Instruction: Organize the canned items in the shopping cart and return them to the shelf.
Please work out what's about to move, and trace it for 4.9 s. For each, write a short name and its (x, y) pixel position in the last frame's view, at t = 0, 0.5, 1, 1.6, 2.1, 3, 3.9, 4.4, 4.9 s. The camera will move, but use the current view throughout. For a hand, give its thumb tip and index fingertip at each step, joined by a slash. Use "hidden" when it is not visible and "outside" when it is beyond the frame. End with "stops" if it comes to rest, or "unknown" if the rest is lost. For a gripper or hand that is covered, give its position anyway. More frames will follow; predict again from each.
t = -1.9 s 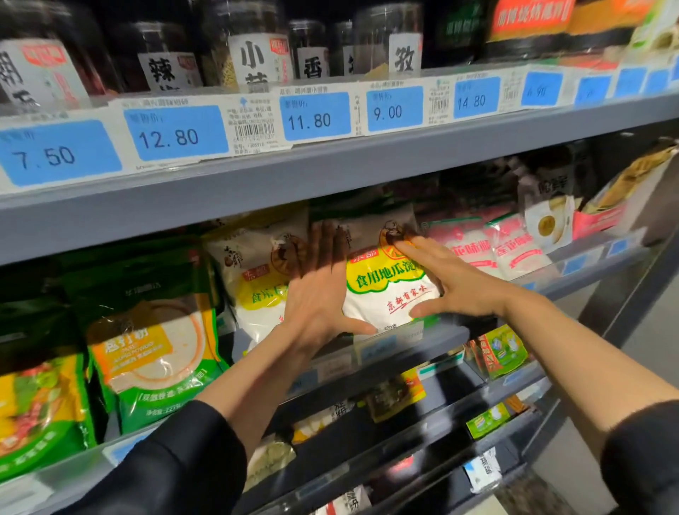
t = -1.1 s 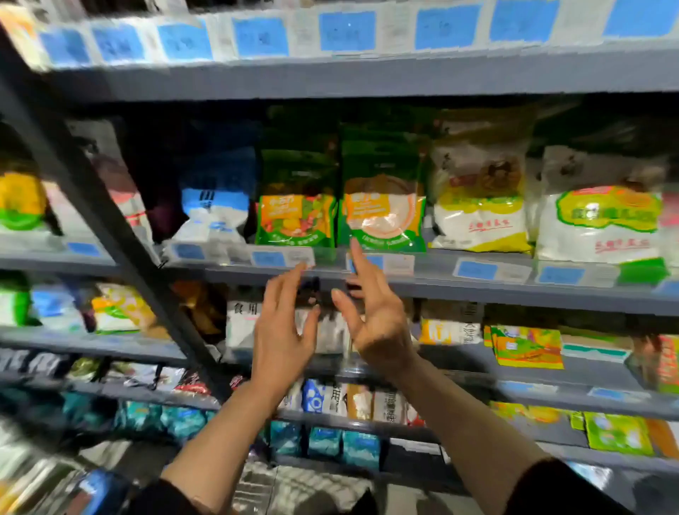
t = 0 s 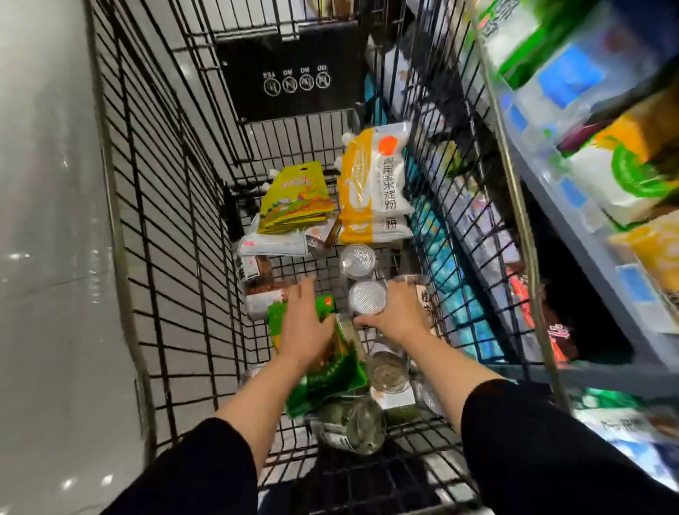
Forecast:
clear jar of star anise: (358, 262) (360, 262) (337, 246) hidden hidden hidden hidden hidden hidden
clear jar of green peppercorns: (367, 299) (392, 285) (407, 279) hidden hidden hidden hidden hidden hidden
left hand: (333, 313)/(311, 273) (363, 285)/(351, 236) (358, 247)/(322, 209) unknown
right hand: (353, 317)/(387, 289) (378, 295)/(415, 267) (406, 277)/(425, 251) unknown

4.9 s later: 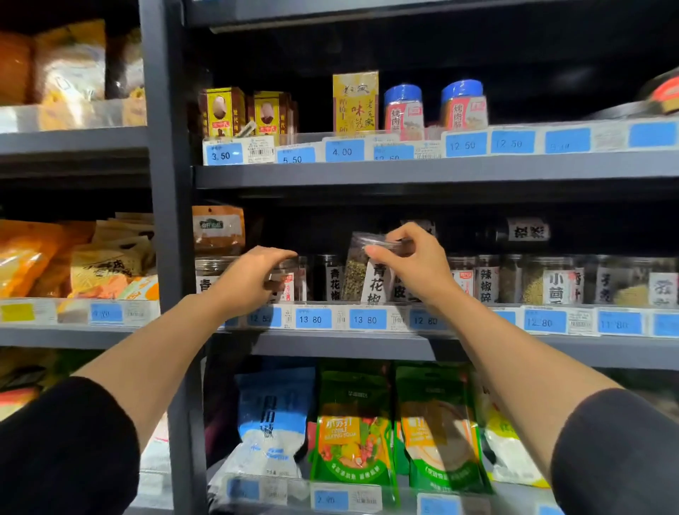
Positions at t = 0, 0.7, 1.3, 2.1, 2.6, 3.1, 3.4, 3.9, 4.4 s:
clear jar of green peppercorns: (371, 270) (353, 263) (326, 280) (326, 281) (326, 281) (320, 299) stops
left hand: (271, 285)/(292, 247) (275, 286)/(270, 247) (270, 284)/(236, 251) (267, 288)/(249, 258) (272, 304)/(257, 267) (175, 457)/(149, 395) outside unknown
right hand: (367, 249)/(383, 246) (341, 232)/(364, 226) (315, 298)/(332, 258) (313, 280)/(333, 261) (318, 279)/(339, 255) (191, 410)/(210, 378) outside outside outside

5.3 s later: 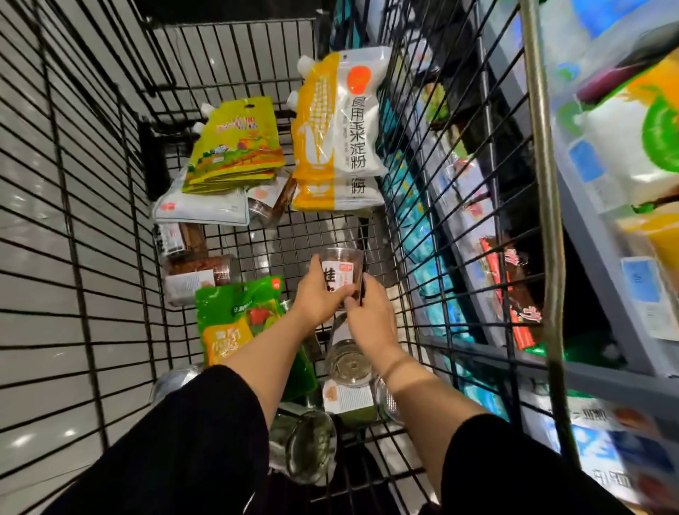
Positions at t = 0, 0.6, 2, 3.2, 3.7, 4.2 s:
clear jar of cinnamon bark: (341, 275) (274, 237) hidden hidden hidden hidden
clear jar of cumin: (348, 354) (353, 265) hidden hidden hidden hidden
left hand: (353, 290)/(328, 264) (286, 250)/(242, 204) unknown
right hand: (348, 297)/(351, 279) (324, 295)/(362, 252) unknown

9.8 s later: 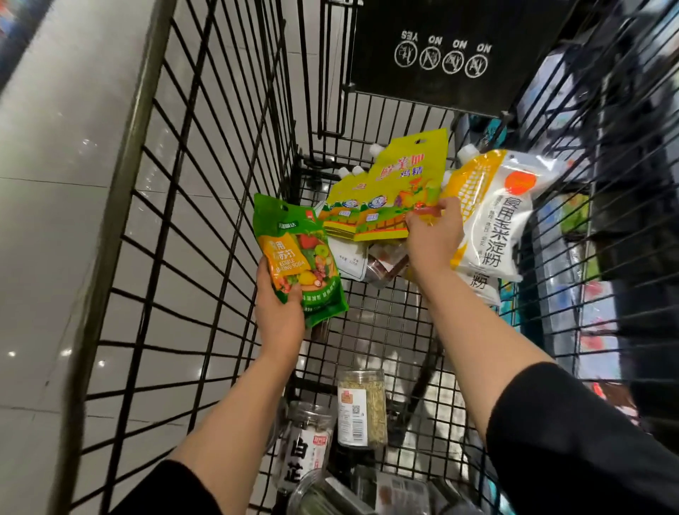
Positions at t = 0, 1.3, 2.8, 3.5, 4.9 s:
green baking soda bag: (299, 260) (264, 252) (265, 252) (256, 236) hidden
yellow spouted bouillon pouch: (402, 186) (317, 256) (333, 313) (355, 320) hidden
yellow spouted bouillon pouch: (345, 204) (381, 197) (324, 247) (331, 230) hidden
yellow spouted bouillon pouch: hidden (339, 191) (371, 195) (473, 150) hidden
left hand: (296, 286)/(271, 251) (310, 293)/(269, 265) (323, 288)/(287, 271) (358, 303)/(306, 273) unknown
right hand: (412, 212)/(429, 202) (377, 212)/(400, 204) (375, 214)/(395, 196) (494, 239)/(519, 170) unknown

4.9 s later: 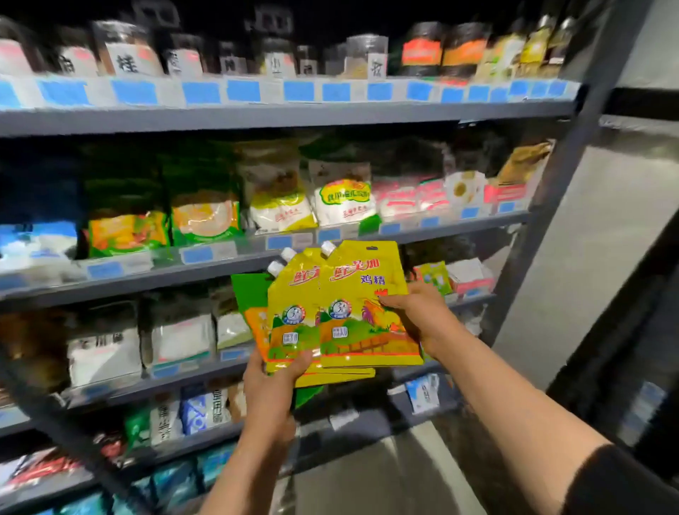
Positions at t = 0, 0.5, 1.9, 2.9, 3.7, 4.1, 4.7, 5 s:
green baking soda bag: (253, 313) (349, 316) (271, 344) (272, 347) (281, 347) (292, 342) (303, 344) (302, 343)
yellow spouted bouillon pouch: (324, 378) hidden (322, 373) (309, 345) (318, 342) (332, 338) (352, 282) (344, 288)
yellow spouted bouillon pouch: (296, 313) (379, 317) (311, 331) (349, 285) (344, 289) (345, 283) (345, 283) hidden
yellow spouted bouillon pouch: (368, 304) (432, 320) (345, 284) hidden hidden hidden hidden hidden
left hand: (313, 356)/(290, 332) (390, 350)/(377, 333) (313, 362)/(294, 357) (295, 366)/(292, 360) (307, 363)/(304, 355) (321, 361)/(312, 355) (311, 357)/(301, 348) (311, 356)/(301, 349)
right hand: (373, 302)/(377, 297) (432, 320)/(438, 319) (347, 295)/(360, 292) (354, 290)/(364, 281) (354, 310)/(359, 295) (332, 333)/(335, 332) (354, 280)/(355, 272) (349, 297)/(354, 287)

